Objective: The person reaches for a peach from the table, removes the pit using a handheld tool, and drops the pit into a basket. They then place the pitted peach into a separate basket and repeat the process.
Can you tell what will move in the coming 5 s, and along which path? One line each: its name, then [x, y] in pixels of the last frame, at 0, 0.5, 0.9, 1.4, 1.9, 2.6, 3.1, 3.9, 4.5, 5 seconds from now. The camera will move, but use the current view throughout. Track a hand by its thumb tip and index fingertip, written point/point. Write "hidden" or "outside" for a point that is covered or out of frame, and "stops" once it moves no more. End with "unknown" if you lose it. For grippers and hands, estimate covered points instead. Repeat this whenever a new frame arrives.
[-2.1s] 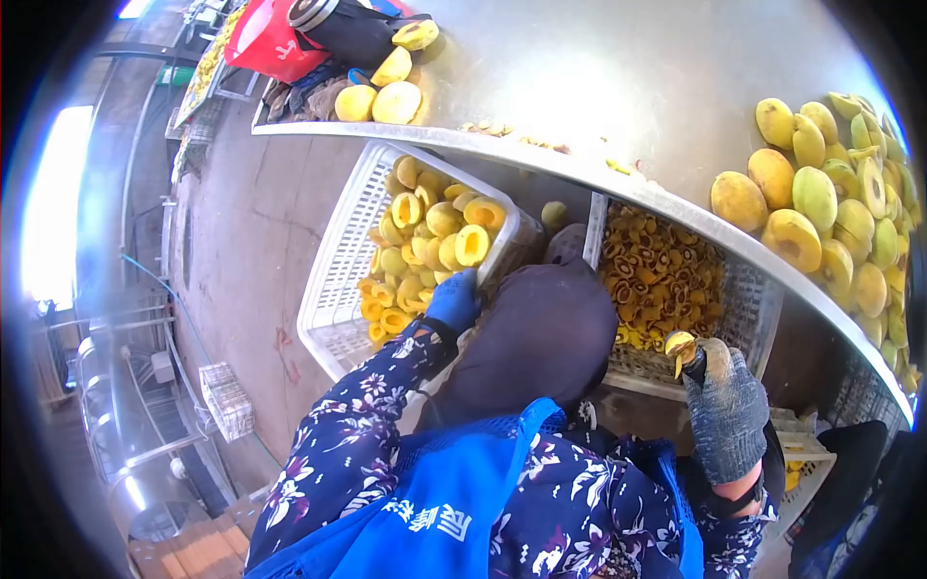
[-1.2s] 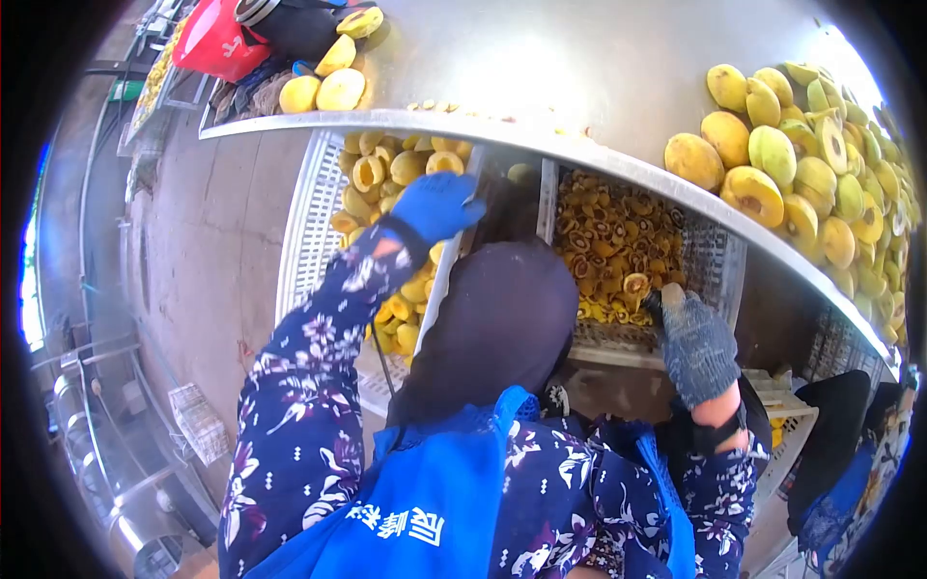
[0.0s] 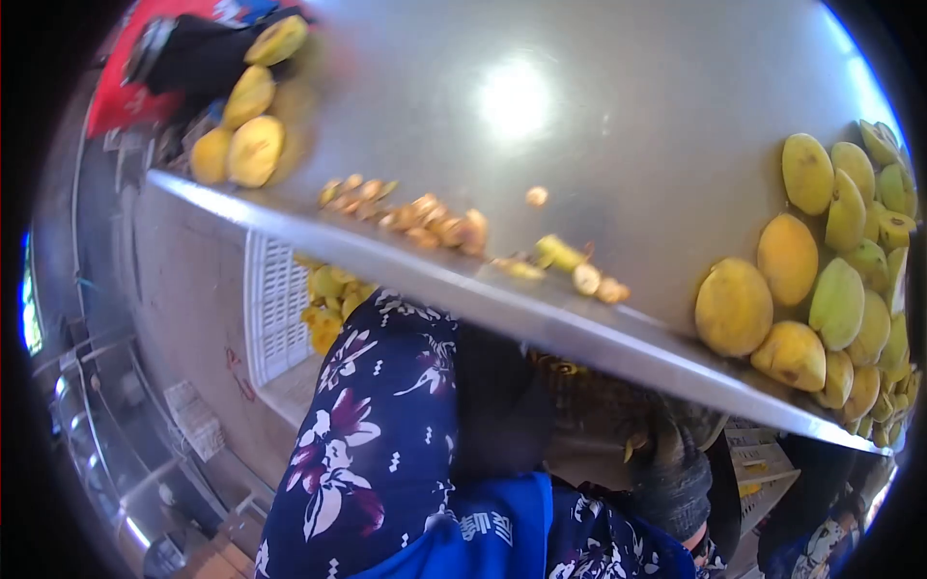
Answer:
black-handled pitting tool: hidden [653, 448] [634, 423] [608, 418] [602, 434] [615, 424] [605, 392] [591, 390] [616, 394] [554, 455]
left hand: [532, 197]/[529, 181] [447, 337]/[440, 274] [430, 226]/[424, 209] [336, 212]/[325, 187] [313, 225]/[280, 210] [308, 190]/[285, 164] [321, 189]/[306, 175] [311, 177]/[302, 160] [334, 194]/[323, 173] [275, 237]/[262, 215]
right hand: [630, 435]/[642, 416] [626, 461]/[651, 439] [608, 441]/[634, 410] [592, 433]/[603, 404] [588, 450]/[604, 415] [593, 437]/[616, 413] [587, 422]/[600, 379] [568, 413]/[588, 380] [592, 412]/[606, 383] [540, 478]/[564, 445]

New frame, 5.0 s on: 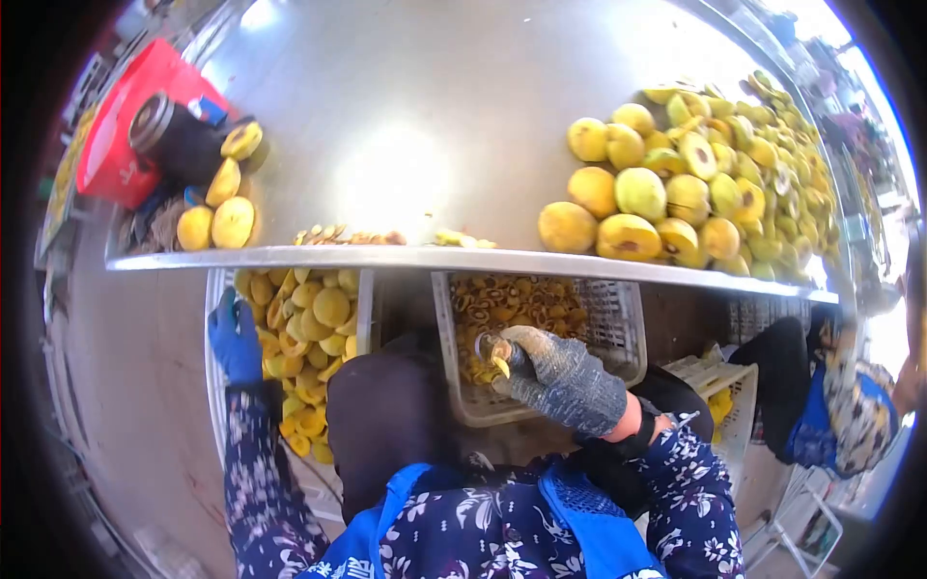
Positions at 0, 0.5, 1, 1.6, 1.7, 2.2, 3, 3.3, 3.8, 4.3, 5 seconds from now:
black-handled pitting tool: [503, 353] [650, 329] [679, 310] [628, 288] [623, 286] [616, 296] [617, 303] [603, 303] [613, 295] [609, 302] [602, 311]
greenish peach half: [640, 193] [651, 191] [606, 168] [586, 243] [586, 247] [596, 255] [591, 260] [595, 263] [589, 250] [584, 260] [593, 265]
left hand: [242, 306]/[229, 288] [684, 212]/[696, 161] [643, 155]/[648, 155] [625, 205]/[640, 213] [625, 209]/[638, 211] [642, 225]/[646, 207] [644, 237]/[644, 216] [664, 260]/[658, 231] [646, 237]/[649, 224] [635, 240]/[642, 221] [656, 263]/[650, 247]
right hand: [502, 375]/[506, 344] [636, 354]/[647, 321] [657, 346]/[666, 302] [615, 311]/[626, 283] [611, 311]/[620, 282] [601, 323]/[616, 292] [601, 319]/[617, 290] [594, 326]/[601, 300] [601, 313]/[612, 296] [595, 325]/[607, 296] [581, 346]/[600, 302]

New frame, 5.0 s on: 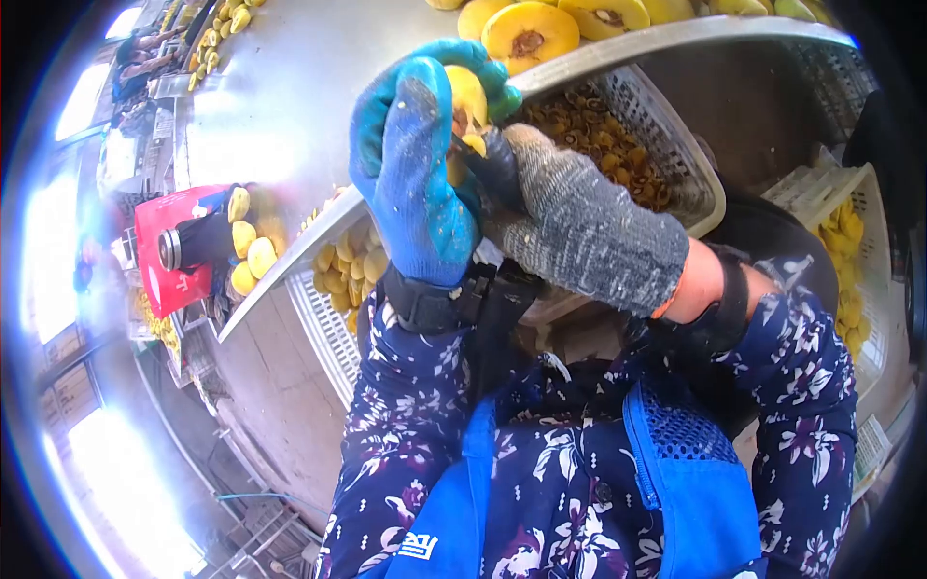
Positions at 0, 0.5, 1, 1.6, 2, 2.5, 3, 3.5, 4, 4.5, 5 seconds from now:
black-handled pitting tool: [491, 159] [523, 198] [539, 221] [553, 229] [549, 298] [575, 232] [579, 168] [572, 74] [519, 118] [508, 142] [534, 174]
greenish peach half: [462, 113] [501, 146] [478, 148] [524, 145] [504, 176] hidden hidden hidden hidden hidden hidden
orange-yellow peach half: [530, 39] [530, 39] [530, 39] [530, 39] [530, 39] [530, 39] [531, 35] [441, 24] [434, 88] [457, 104] [484, 120]
left hand: [415, 77]/[448, 53] [467, 91]/[514, 80] [524, 134]/[558, 112] [571, 125]/[591, 114] [516, 134]/[598, 111] [300, 264]/[290, 248] [526, 44]/outside [423, 17]/outside [335, 60]/[423, 20] [356, 72]/[444, 32] [456, 57]/[507, 48]
right hand: [484, 215]/[479, 150] [514, 264]/[513, 209] [520, 288]/[514, 239] [542, 298]/[530, 245] [579, 416]/[547, 389] [597, 224]/[599, 221] [606, 180]/[609, 177] [547, 141]/[553, 69] [512, 156]/[522, 119] [505, 173]/[511, 140] [521, 213]/[524, 158]

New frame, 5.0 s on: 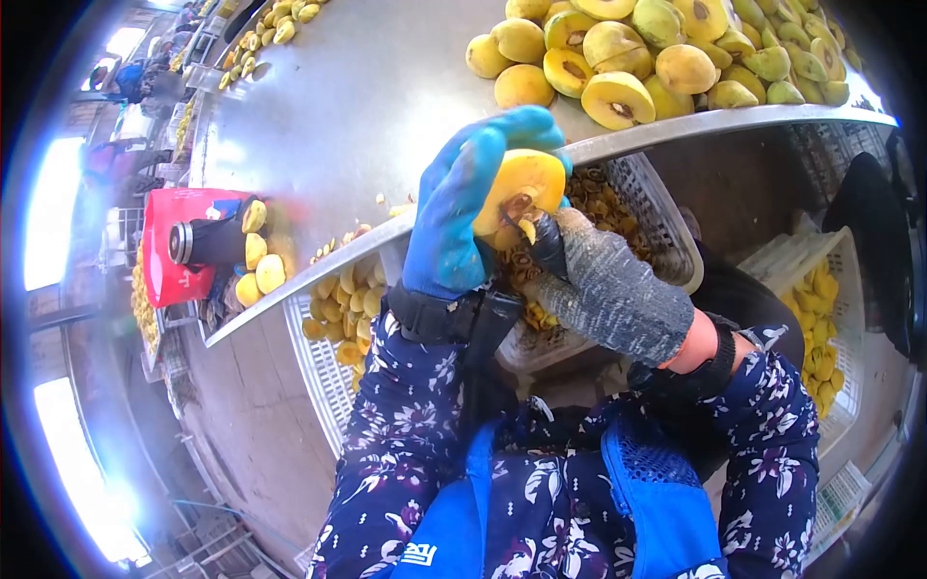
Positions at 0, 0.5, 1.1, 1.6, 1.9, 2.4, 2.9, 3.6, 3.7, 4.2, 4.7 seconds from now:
black-handled pitting tool: [545, 240] [553, 275] [548, 273] [574, 293] [560, 286] [556, 223] [530, 202] [526, 239] [529, 242] [538, 264] [536, 279]
orange-yellow peach half: [519, 195] [531, 222] [536, 198] hidden hidden hidden hidden hidden hidden hidden hidden
orange-yellow peach half: [483, 158] [483, 158] [483, 158] [483, 158] [483, 158] [448, 126] [485, 171] [507, 197] [509, 202] [525, 218] [514, 219]
left hand: [512, 145]/[543, 136] [551, 194]/[570, 183] [490, 137]/[559, 134] [298, 277]/[299, 257] [482, 159]/[443, 118] [422, 119]/[453, 104] [435, 126]/[492, 117] [460, 150]/[494, 137] [464, 150]/[498, 141] [500, 168]/[541, 160] [523, 182]/[552, 172]
right hand: [531, 271]/[537, 226] [537, 339]/[526, 298] [529, 336]/[523, 289] [596, 291]/[595, 289] [586, 284]/[587, 281] [544, 271]/[554, 225] [523, 228]/[534, 206] [511, 270]/[524, 237] [510, 278]/[525, 242] [518, 309]/[510, 247] [523, 353]/[524, 333]

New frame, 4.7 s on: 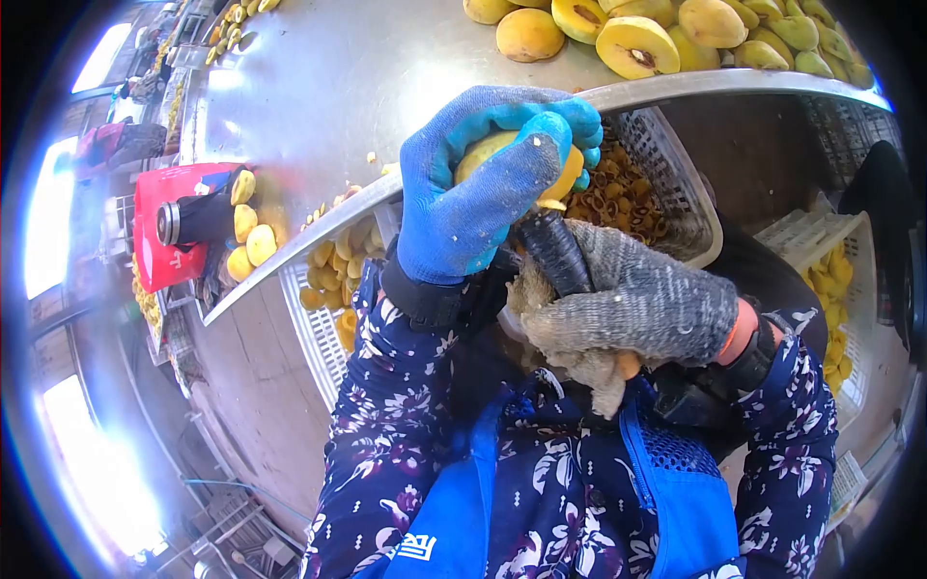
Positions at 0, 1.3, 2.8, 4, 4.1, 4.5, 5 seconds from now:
black-handled pitting tool: [549, 243] [575, 250] [571, 136] [558, 210] [560, 216] [584, 244] [572, 202]
orange-yellow peach half: [524, 165] [331, 234] hidden hidden hidden hidden hidden
orange-yellow peach half: [530, 35] [530, 35] [503, 98] [538, 160] [542, 167] [561, 179] [543, 160]
left hand: [534, 122]/[569, 115] [358, 233]/[361, 205] [437, 49]/[504, 34] [522, 99]/[566, 104] [537, 107]/[581, 114] [554, 116]/[607, 123] [511, 91]/[564, 94]
right hand: [534, 335]/[534, 308] [609, 253]/[606, 246] [565, 179]/[568, 120] [543, 251]/[542, 197] [549, 263]/[548, 217] [605, 335]/[572, 323] [610, 224]/[598, 196]

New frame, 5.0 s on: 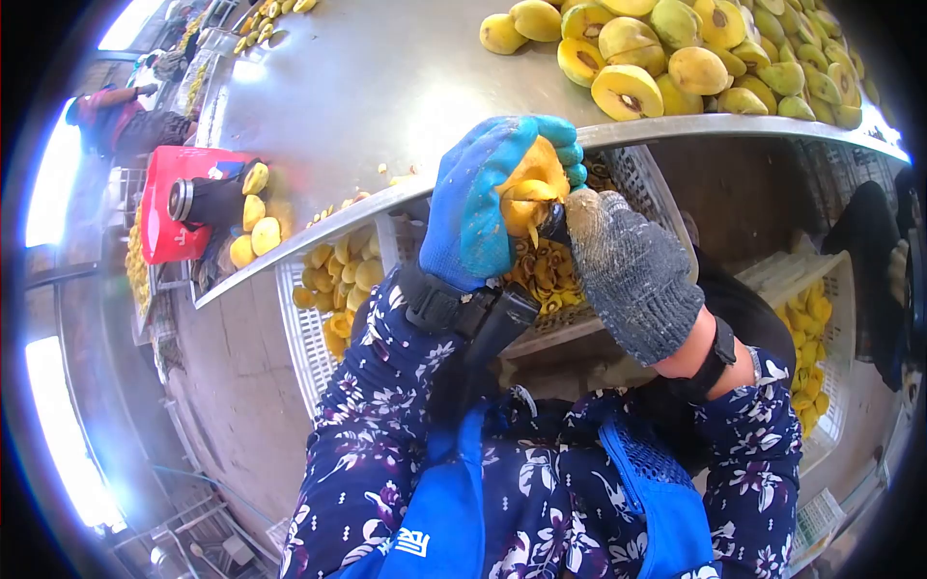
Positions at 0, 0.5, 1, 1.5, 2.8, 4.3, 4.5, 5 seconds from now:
black-handled pitting tool: [555, 223] [581, 250] [568, 229] [557, 178] [528, 187] [568, 276] [562, 247] [543, 232]
yellow peach half: [501, 33] [501, 33] [506, 28] [497, 125] [510, 155] [548, 194] [545, 183] [453, 227]
left hand: [511, 125]/[556, 130] [359, 167]/[339, 122] [513, 47]/[503, 16] [455, 79]/[504, 73] [467, 100]/[514, 86] [564, 188]/[605, 179] [516, 113]/[580, 129] [478, 207]/[478, 171]
right hand: [586, 244]/[577, 220] [607, 248]/[606, 246] [597, 238]/[599, 236] [541, 216]/[554, 166] [534, 229]/[541, 194] [556, 349]/[545, 335] [540, 291]/[537, 246] [570, 252]/[564, 233]

